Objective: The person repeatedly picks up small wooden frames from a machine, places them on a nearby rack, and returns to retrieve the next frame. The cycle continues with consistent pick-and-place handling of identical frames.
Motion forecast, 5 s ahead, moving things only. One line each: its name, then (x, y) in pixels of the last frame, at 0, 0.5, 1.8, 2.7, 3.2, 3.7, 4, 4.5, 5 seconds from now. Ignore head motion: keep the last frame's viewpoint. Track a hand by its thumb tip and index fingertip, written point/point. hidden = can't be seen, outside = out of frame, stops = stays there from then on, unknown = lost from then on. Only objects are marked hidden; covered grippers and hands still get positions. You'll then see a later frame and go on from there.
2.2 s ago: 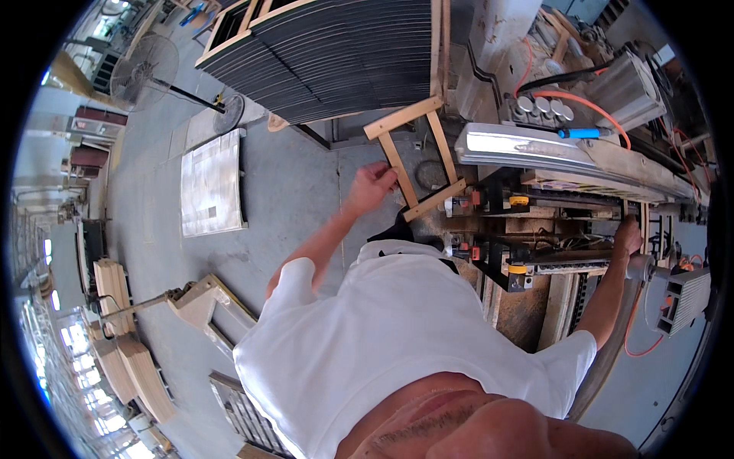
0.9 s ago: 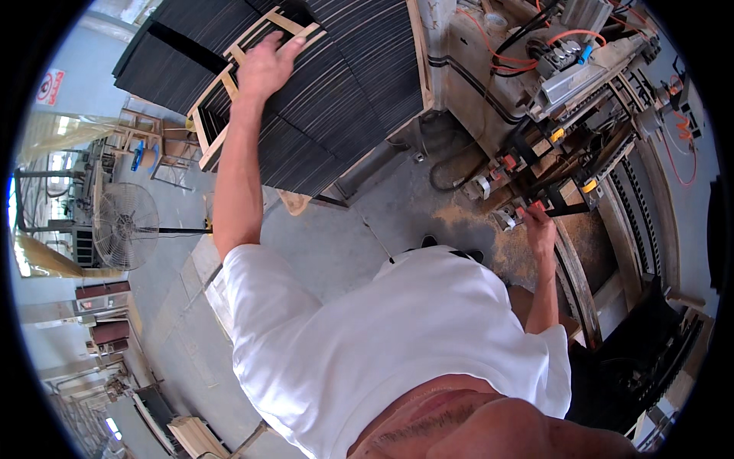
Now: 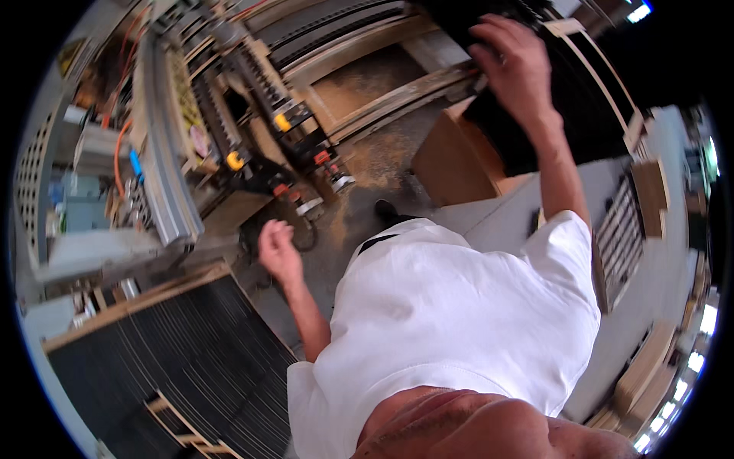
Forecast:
small wooden frame with black edges: (197, 44) (197, 44) (215, 81) (252, 205) (269, 212) (278, 221) (278, 226) (210, 342) (174, 417)
small wooden frame with black edges: (593, 78) (564, 32) (259, 43) (212, 49) (217, 49) (212, 54) (212, 47) (199, 65) (206, 53)
left hand: (276, 229)/(274, 222) (321, 203)/(318, 197) (234, 96)/(240, 95) (278, 232)/(285, 230) (287, 227)/(294, 227) (294, 232)/(300, 232) (293, 235)/(299, 234) (242, 355)/(246, 347) (183, 442)/(189, 438)
right hand: (478, 46)/(480, 29) (589, 73)/(590, 63) (284, 51)/(279, 48) (222, 60)/(217, 62) (221, 59)/(219, 62) (219, 64)/(217, 67) (217, 59)/(218, 61) (187, 94)/(181, 94) (286, 211)/(278, 210)

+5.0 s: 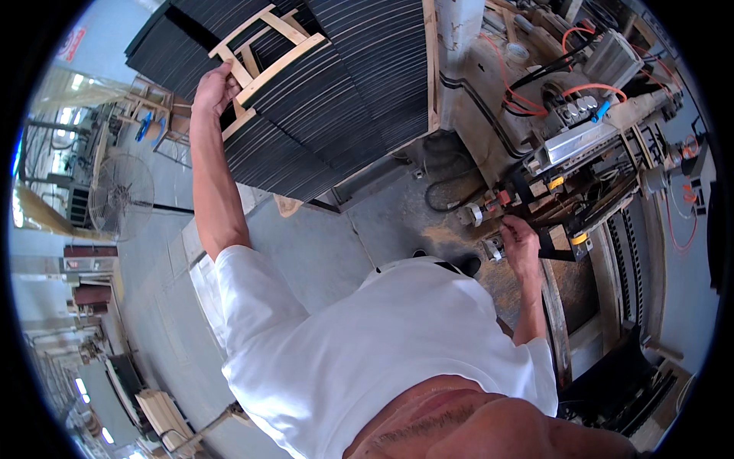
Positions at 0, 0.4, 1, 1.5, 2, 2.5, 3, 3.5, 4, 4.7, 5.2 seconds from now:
small wooden frame with black edges: (264, 52) (278, 48) stops
small wooden frame with black edges: (642, 147) (642, 147) (642, 147) (642, 147) (642, 147) (639, 149) (599, 204) (533, 217) (488, 211) (484, 217) (472, 216)
small wooden frame with black edges: hidden hidden outside (629, 428) (654, 264) (645, 267) (626, 184) (636, 160) (638, 151) stops
left hand: (230, 60)/(236, 68) (235, 51)/(221, 51) (503, 236)/(503, 237) (506, 228)/(508, 230) (591, 200)/(587, 204) (629, 150)/(629, 157) (566, 205)/(565, 212) (495, 222)/(493, 230) (461, 221)/(461, 227) (467, 225)/(466, 231) (458, 229)/(456, 232)
right hand: (504, 229)/(506, 220) (503, 247)/(505, 241) outside (611, 433)/(621, 434) (635, 274)/(643, 268) (628, 278)/(634, 273) (611, 185)/(613, 177) (620, 163)/(620, 154) (627, 156)/(624, 148) (628, 153)/(624, 145) (630, 156)/(628, 150)

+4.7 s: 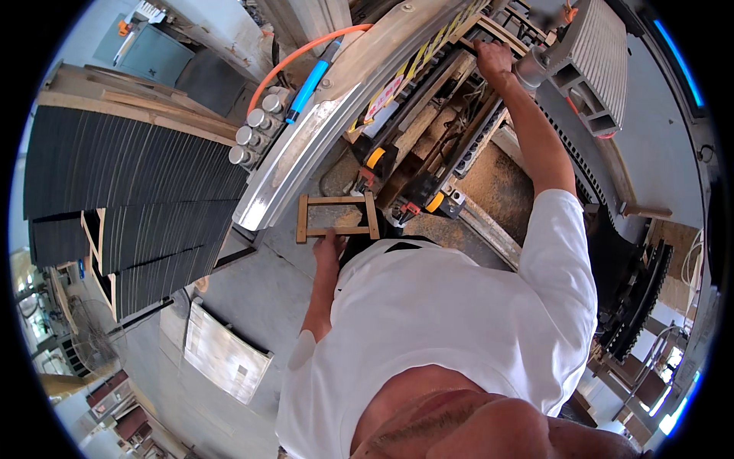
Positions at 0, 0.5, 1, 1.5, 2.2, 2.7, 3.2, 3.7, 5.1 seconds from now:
small wooden frame with black edges: (337, 217) (319, 229) (171, 285) (91, 216) (90, 233) (89, 240) stops
small wooden frame with black edges: (491, 40) (498, 43) (478, 69) (478, 69) (478, 69) (478, 69) (478, 69) (478, 69) (400, 198)
small wooden frame with black edges: (535, 447) (535, 447) (535, 447) (535, 447) (535, 447) (535, 447) (536, 444) (585, 270) (488, 65)
left hand: (331, 229)/(336, 233) (317, 243)/(320, 244) (175, 312)/(180, 304) (76, 235)/(82, 239) (109, 233)/(102, 221) (89, 263)/(76, 249) (353, 275)/(358, 266) (394, 191)/(399, 187) (363, 219)/(367, 225)
right hand: (484, 52)/(476, 45) (489, 53)/(485, 48) (399, 146)/(399, 130) (353, 256)/(354, 245) (380, 252)/(382, 240) (460, 296)/(473, 286) (515, 453)/(526, 452) (553, 307)/(565, 301) (478, 86)/(471, 75)

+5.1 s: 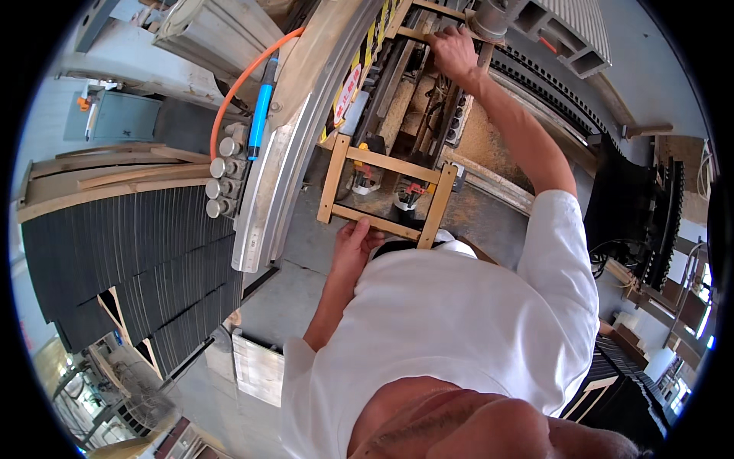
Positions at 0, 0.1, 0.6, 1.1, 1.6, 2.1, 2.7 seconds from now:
small wooden frame with black edges: (385, 193) (379, 200) (335, 211) (332, 223) (319, 230) (194, 350) (107, 286)
small wooden frame with black edges: (442, 25) (440, 16) (439, 12) (442, 4) outside (424, 25) (405, 29)
left hand: (364, 217)/(370, 221) (362, 225)/(370, 228) (328, 240)/(335, 238) (327, 243)/(333, 241) (320, 244)/(325, 246) (217, 338)/(226, 332) (100, 303)/(111, 306)
right hand: (440, 49)/(429, 40) (442, 34)/(432, 27) (442, 26)/(444, 24) (440, 16)/(434, 12) (441, 14)/(433, 11) (414, 33)/(410, 19) (380, 236)/(381, 224)

